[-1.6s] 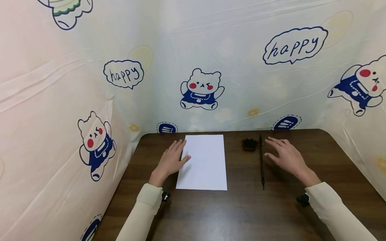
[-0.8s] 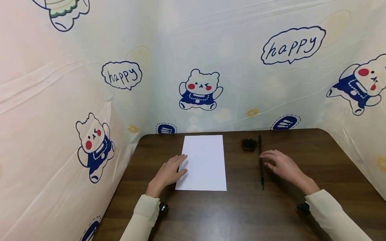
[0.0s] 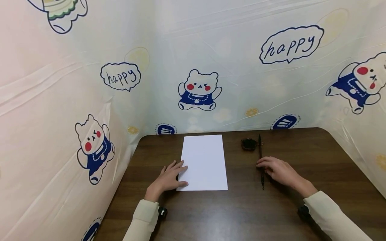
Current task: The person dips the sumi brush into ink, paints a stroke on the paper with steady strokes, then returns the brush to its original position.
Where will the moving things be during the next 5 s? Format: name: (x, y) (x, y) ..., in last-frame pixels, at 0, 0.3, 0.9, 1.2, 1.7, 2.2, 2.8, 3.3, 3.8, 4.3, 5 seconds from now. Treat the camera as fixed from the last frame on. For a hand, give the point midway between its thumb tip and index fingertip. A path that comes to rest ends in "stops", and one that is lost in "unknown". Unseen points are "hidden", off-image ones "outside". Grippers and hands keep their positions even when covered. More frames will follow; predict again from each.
dark sumi brush: (261, 161) (261, 160) (261, 160) (261, 160) (260, 157) (262, 152) (262, 146) (262, 142) (262, 139) (263, 137) (264, 137)
right hand: (257, 169) (256, 170) (256, 170) (255, 169) (256, 166) (256, 160) (255, 152) (254, 146) (257, 140) (257, 137) (260, 136)

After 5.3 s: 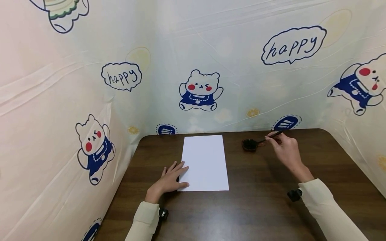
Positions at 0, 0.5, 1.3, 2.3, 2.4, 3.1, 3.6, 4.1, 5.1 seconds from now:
dark sumi brush: (268, 138) (269, 137) (270, 137) (272, 137) (273, 137) (279, 139) stops
right hand: (263, 137) (264, 135) (265, 134) (268, 134) (269, 133) (277, 137) (278, 137) stops

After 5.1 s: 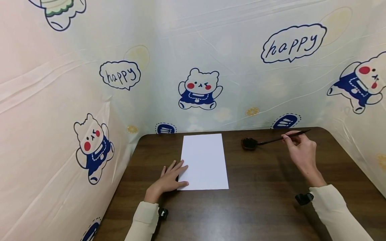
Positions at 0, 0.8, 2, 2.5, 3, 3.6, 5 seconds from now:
right hand: (280, 136) (281, 132) (283, 137) (284, 136) (285, 133) (285, 135) (288, 137)

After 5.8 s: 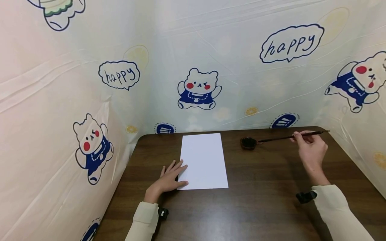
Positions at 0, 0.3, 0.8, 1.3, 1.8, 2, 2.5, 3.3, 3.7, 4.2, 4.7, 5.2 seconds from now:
dark sumi brush: (289, 137) (290, 135) (288, 133) (283, 130) (274, 126) (270, 126) (260, 126) (243, 126) (235, 127) (225, 130) (219, 132) (214, 134)
right hand: (292, 132) (291, 131) (289, 129) (284, 126) (274, 123) (270, 122) (260, 121) (242, 122) (233, 124) (223, 126) (217, 128) (212, 130)

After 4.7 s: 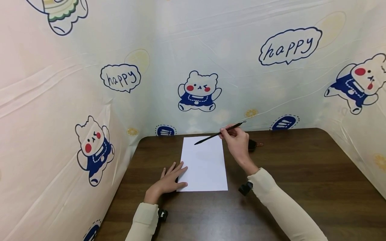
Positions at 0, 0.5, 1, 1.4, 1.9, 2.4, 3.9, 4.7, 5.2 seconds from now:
dark sumi brush: (219, 133) (214, 135) (209, 138) (206, 140) (204, 142) (204, 145) (211, 146) (220, 145) (228, 144)
right hand: (217, 129) (212, 131) (206, 135) (202, 137) (200, 139) (199, 143) (207, 142) (218, 141) (224, 141)

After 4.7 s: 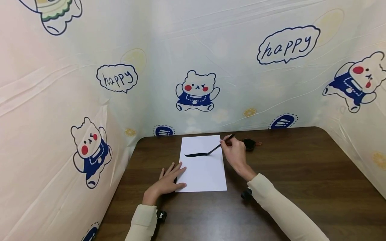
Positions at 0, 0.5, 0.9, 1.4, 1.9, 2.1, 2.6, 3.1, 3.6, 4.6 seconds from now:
dark sumi brush: (219, 145) (226, 144) (231, 144) (235, 144) (234, 144) (234, 144) (235, 144) (238, 144) (244, 140) (254, 134)
right hand: (216, 141) (223, 140) (227, 140) (231, 140) (230, 140) (230, 140) (231, 140) (235, 140) (240, 136) (253, 130)

